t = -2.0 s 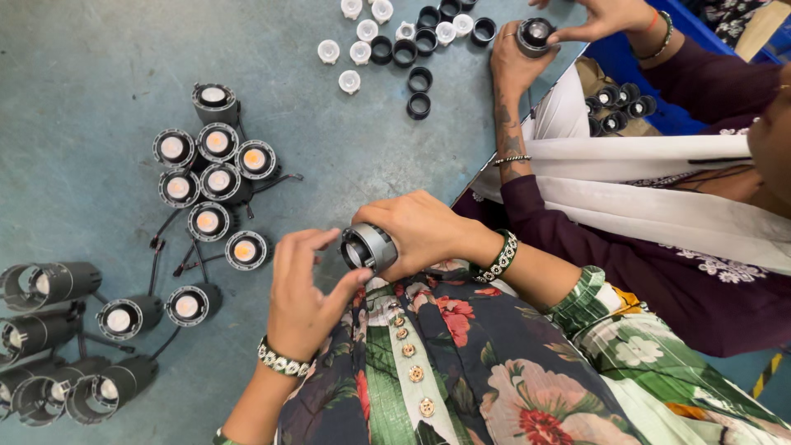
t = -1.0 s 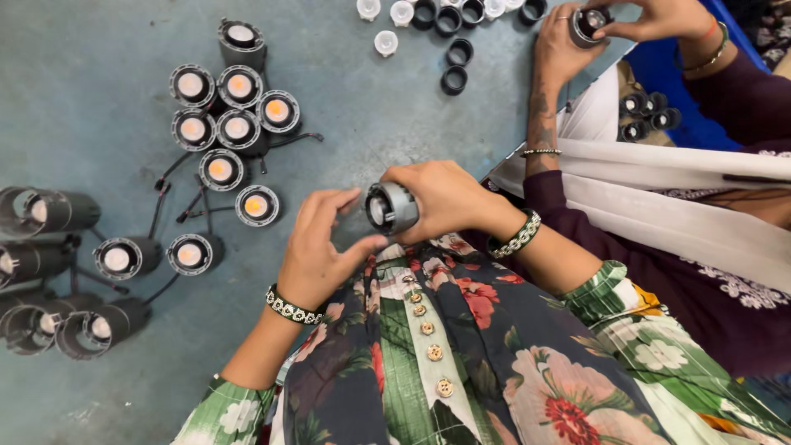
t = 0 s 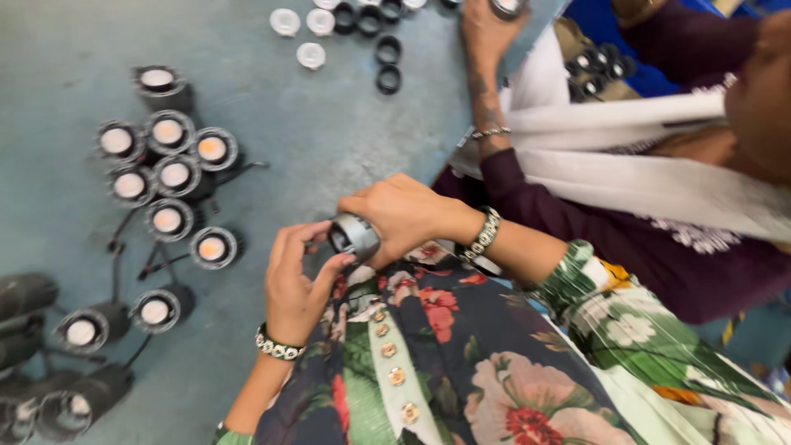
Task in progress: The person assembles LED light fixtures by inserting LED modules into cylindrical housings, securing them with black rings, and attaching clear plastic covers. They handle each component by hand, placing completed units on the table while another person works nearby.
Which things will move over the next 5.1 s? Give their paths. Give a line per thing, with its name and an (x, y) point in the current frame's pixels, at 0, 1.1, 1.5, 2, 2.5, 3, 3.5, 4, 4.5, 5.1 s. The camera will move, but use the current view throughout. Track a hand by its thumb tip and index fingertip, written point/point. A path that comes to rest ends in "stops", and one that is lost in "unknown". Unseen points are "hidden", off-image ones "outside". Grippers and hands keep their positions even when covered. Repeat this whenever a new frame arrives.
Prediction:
grey cylindrical LED housing with cable: (355, 236) (347, 239) (377, 259) (350, 231) (375, 258) (334, 219) (351, 271) (327, 290) (315, 286) (283, 181)
black retaining ring: (340, 237) (333, 242) (365, 267) (338, 234) (364, 262) (323, 219) (340, 272) (315, 292) (309, 285) (285, 162)
left hand: (349, 256)/(323, 225) (343, 263)/(312, 230) (367, 284)/(357, 256) (347, 252)/(319, 219) (373, 283)/(358, 240) (332, 232)/(315, 202) (348, 288)/(333, 255) (328, 303)/(307, 274) (292, 312)/(276, 274) (229, 174)/(284, 178)
right hand: (368, 270)/(351, 218) (364, 269)/(340, 214) (405, 295)/(363, 253) (364, 262)/(342, 207) (405, 288)/(370, 267) (338, 254)/(336, 206) (379, 298)/(363, 286) (345, 324)/(327, 275) (332, 321)/(298, 279) (294, 215)/(288, 155)

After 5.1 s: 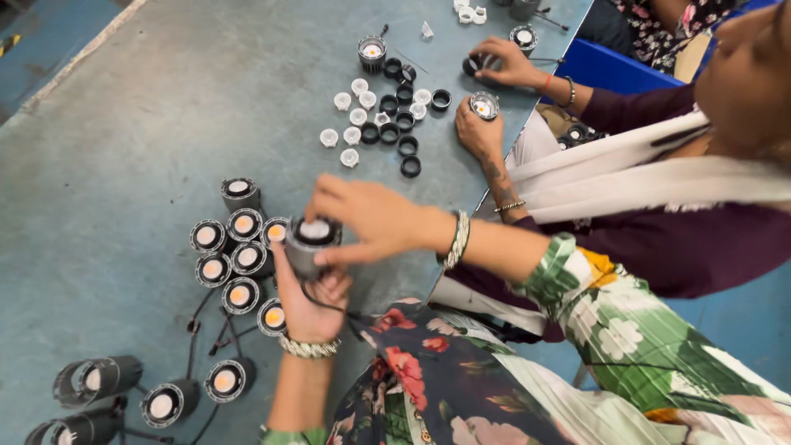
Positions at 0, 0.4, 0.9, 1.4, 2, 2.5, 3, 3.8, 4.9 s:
grey cylindrical LED housing with cable: (314, 245) (344, 255) (315, 284) (345, 261) (333, 269) (353, 267) (335, 277) (326, 275) (261, 256)
black retaining ring: (315, 230) (350, 248) (323, 275) (350, 253) (340, 258) (359, 261) (341, 267) (326, 264) (260, 256)
left hand: (276, 246)/(317, 245) (322, 233)/(355, 254) (325, 262)/(360, 278) (281, 280)/(324, 294) (269, 288)/(298, 274) (301, 282)/(329, 300) (274, 298)/(301, 287) (367, 284)/(331, 258) (334, 310)/(330, 305)
right hand: (321, 266)/(315, 223) (348, 271)/(350, 221) (359, 292)/(362, 248) (326, 289)/(334, 258) (315, 288)/(329, 268) (335, 296)/(346, 266) (318, 299)/(329, 276) (340, 263)/(345, 254) (416, 138)/(427, 146)

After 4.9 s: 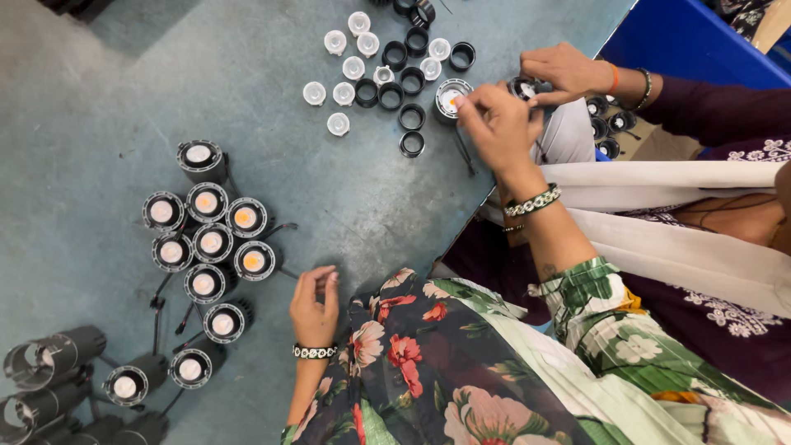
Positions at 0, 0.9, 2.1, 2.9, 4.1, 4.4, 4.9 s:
grey cylindrical LED housing with cable: (525, 93) (525, 93) (525, 93) (525, 93) (525, 93) (556, 76) hidden
black retaining ring: (526, 89) (526, 89) (526, 89) (526, 89) (535, 71) (536, 69) (507, 151)
left hand: (333, 274)/(329, 267) (363, 270)/(360, 263) (367, 273)/(364, 264) (356, 257)/(358, 252) (361, 257)/(362, 255) (354, 262)/(355, 259) (374, 248)/(369, 233)
right hand: (454, 99)/(464, 110) (376, 222)/(390, 216) (394, 263)/(400, 250) (410, 273)/(409, 268) (524, 73)/(547, 85) (506, 64)/(524, 74) (466, 145)/(501, 99)

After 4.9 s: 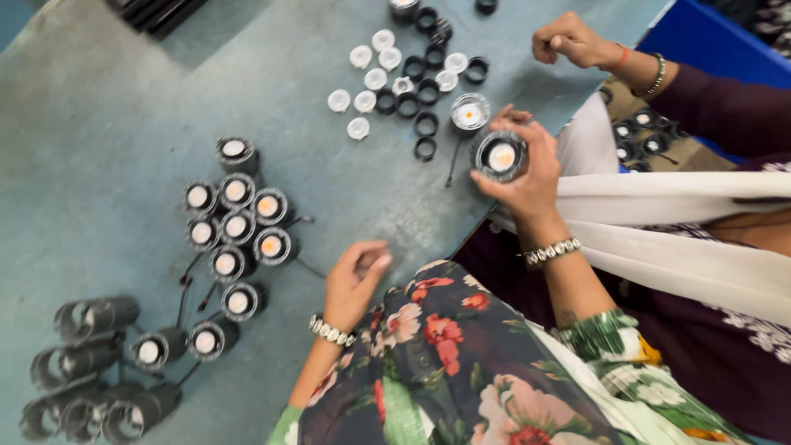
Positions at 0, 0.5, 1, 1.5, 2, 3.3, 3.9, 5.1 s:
grey cylindrical LED housing with cable: (502, 157) (357, 307) (355, 341) (350, 355) (336, 378) (322, 352) (327, 330) (416, 296)
black retaining ring: (502, 157) (355, 303) (309, 364) (344, 339) (345, 344) (344, 320) (340, 312) (406, 299)
left hand: (385, 260)/(381, 248) (417, 283)/(408, 243) (408, 329)/(388, 276) (408, 297)/(383, 270) (399, 305)/(384, 262) (392, 294)/(391, 259) (412, 300)/(388, 254) (398, 309)/(400, 259)
right hand: (474, 171)/(507, 132) (412, 307)/(413, 239) (432, 339)/(412, 291) (401, 326)/(391, 259) (407, 324)/(390, 270) (403, 305)/(391, 254) (408, 304)/(399, 250) (415, 323)/(387, 283)

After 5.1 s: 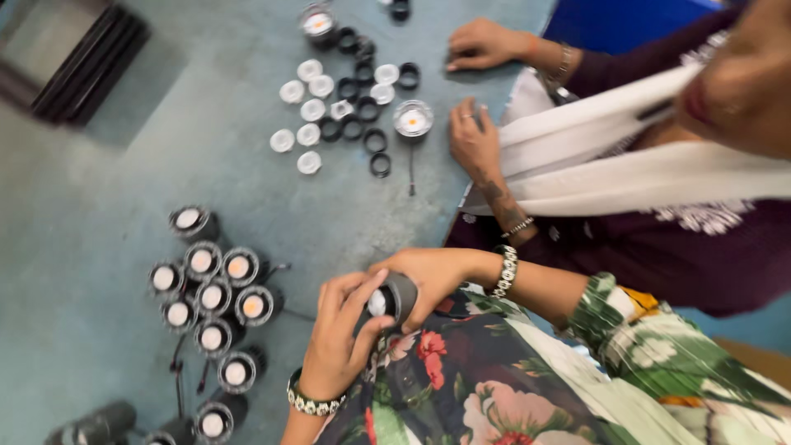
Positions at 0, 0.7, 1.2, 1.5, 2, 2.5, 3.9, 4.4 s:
grey cylindrical LED housing with cable: (392, 298) (432, 230) (441, 224) (440, 227) (439, 226) (436, 227) (418, 276) (417, 275)
black retaining ring: (379, 302) (431, 225) (441, 215) (440, 217) (438, 217) (433, 222) (409, 281) (412, 278)
left hand: (389, 318)/(377, 270) (452, 242)/(428, 198) (450, 226)/(437, 201) (448, 226)/(433, 206) (445, 225)/(431, 207) (451, 230)/(421, 208) (404, 305)/(404, 266) (407, 307)/(408, 269)
right hand: (411, 328)/(376, 298) (410, 259)/(416, 215) (424, 246)/(426, 219) (425, 248)/(426, 222) (423, 249)/(424, 225) (417, 254)/(427, 212) (421, 304)/(399, 253) (428, 300)/(404, 251)

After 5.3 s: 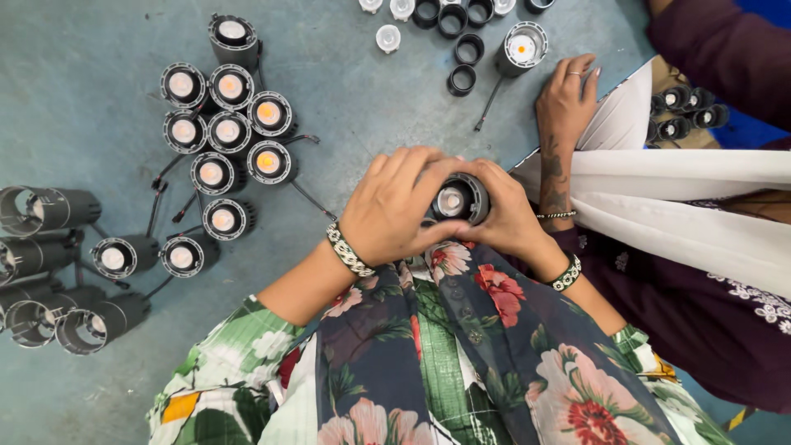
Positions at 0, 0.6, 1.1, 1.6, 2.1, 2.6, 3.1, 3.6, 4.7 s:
grey cylindrical LED housing with cable: (460, 200) (457, 196) (472, 200) (483, 194) (480, 196) (467, 197) (462, 194) (464, 200) (472, 211)
black retaining ring: (452, 200) (451, 197) (445, 191) (436, 184) (465, 197) (456, 199) (450, 195) (449, 200) (462, 212)
left hand: (459, 227)/(454, 172) (438, 227)/(458, 180) (437, 208)/(440, 170) (425, 203)/(426, 162) (455, 225)/(465, 180) (448, 224)/(470, 181) (462, 219)/(449, 170) (443, 224)/(457, 174) (438, 234)/(469, 200)
right hand: (452, 227)/(459, 165) (443, 223)/(456, 160) (446, 227)/(463, 170) (479, 194)/(485, 157) (464, 206)/(478, 158) (451, 220)/(455, 160) (451, 219)/(450, 161) (446, 229)/(449, 168) (453, 242)/(450, 179)

